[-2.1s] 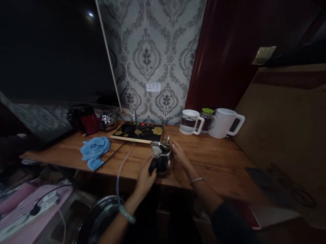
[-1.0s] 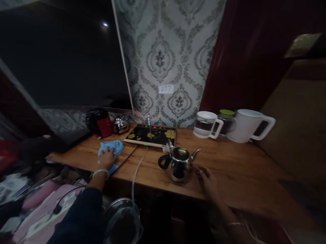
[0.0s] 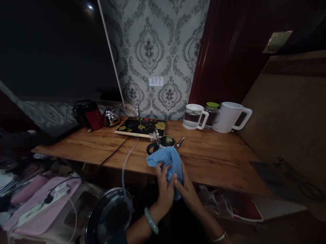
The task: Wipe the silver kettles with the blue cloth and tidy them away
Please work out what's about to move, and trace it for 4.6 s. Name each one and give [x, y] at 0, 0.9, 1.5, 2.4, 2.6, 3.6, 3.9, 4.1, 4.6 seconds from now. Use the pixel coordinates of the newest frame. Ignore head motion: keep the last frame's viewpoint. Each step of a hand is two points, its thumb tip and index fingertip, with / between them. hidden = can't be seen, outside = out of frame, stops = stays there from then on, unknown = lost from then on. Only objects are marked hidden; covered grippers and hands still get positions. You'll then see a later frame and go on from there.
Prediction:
large silver kettle with black handle: [167, 144] [165, 144] [166, 149] [166, 152] stops
blue cloth: [167, 165] [170, 163] [183, 162] [187, 154] [188, 154] [191, 154] [181, 141] [183, 146] [182, 139]
left hand: [172, 172]/[171, 166] [154, 145]/[155, 145] [153, 147]/[155, 145] [153, 142]/[153, 141] [152, 139]/[154, 142] [149, 139]/[151, 146] stops
right hand: [174, 177]/[177, 160] [168, 171]/[160, 161] [185, 163]/[183, 154] [185, 151]/[182, 147] [187, 151]/[184, 146] [189, 150]/[189, 148] [182, 141]/[181, 139] [180, 146]/[182, 146] [180, 135]/[177, 133]

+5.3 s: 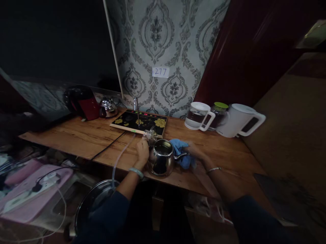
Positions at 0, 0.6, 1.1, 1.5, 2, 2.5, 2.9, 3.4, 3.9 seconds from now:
large silver kettle with black handle: [161, 157] [163, 148] [163, 154] [162, 154] [163, 153] [163, 155] [165, 155] [165, 153] [165, 156]
blue cloth: [182, 152] [163, 169] [170, 178] [179, 164] [162, 193] [144, 176] [149, 174] [158, 172] [167, 206]
left hand: [144, 137]/[147, 146] [143, 138]/[149, 144] [144, 138]/[149, 143] [144, 138]/[149, 144] [140, 141]/[143, 141] [142, 164]/[134, 152] [147, 163]/[147, 162] [159, 165]/[156, 154] [164, 197]/[170, 186]
right hand: [180, 148]/[179, 149] [167, 173]/[160, 157] [176, 180]/[170, 169] [176, 166]/[176, 150] [168, 189]/[162, 174] [163, 167]/[163, 151] [181, 155]/[185, 145] [179, 150]/[177, 148] [180, 152]/[178, 150]

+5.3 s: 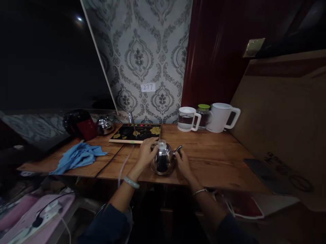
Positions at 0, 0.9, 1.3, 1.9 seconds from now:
large silver kettle with black handle: [163, 159] [166, 158] [177, 156] [186, 156]
left hand: [157, 145]/[160, 139] [154, 154]/[152, 158] [177, 168]/[178, 167] [179, 169]/[181, 171]
right hand: [176, 151]/[173, 150] [178, 147]/[176, 148] [193, 154]/[191, 151] [192, 156]/[194, 163]

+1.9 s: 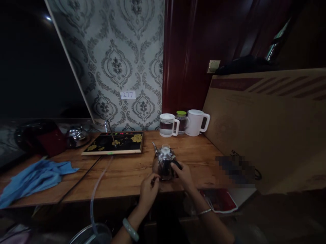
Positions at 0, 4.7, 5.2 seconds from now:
large silver kettle with black handle: [165, 163] [204, 138] [201, 138]
left hand: [159, 178]/[162, 180] [147, 182]/[150, 182] [148, 178]/[149, 178]
right hand: [171, 163]/[173, 170] [213, 143]/[216, 139] [209, 141]/[210, 141]

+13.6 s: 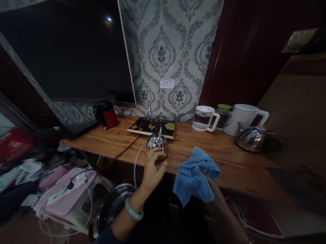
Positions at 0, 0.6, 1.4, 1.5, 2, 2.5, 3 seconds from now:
small round silver kettle: [157, 144] [156, 145] [158, 151] [160, 150] [158, 151] [161, 150] [161, 148]
blue cloth: [196, 176] [168, 153] [173, 155] [179, 161] [168, 150] [175, 148] [184, 146]
left hand: [165, 162]/[165, 157] [153, 151]/[150, 142] [151, 150]/[153, 143] [151, 149]/[153, 144] [152, 144]/[154, 141] [152, 137]/[153, 142] [155, 139]/[153, 132]
right hand: [195, 168]/[190, 168] [165, 150]/[164, 142] [170, 153]/[170, 145] [176, 160]/[175, 153] [167, 153]/[168, 140] unknown

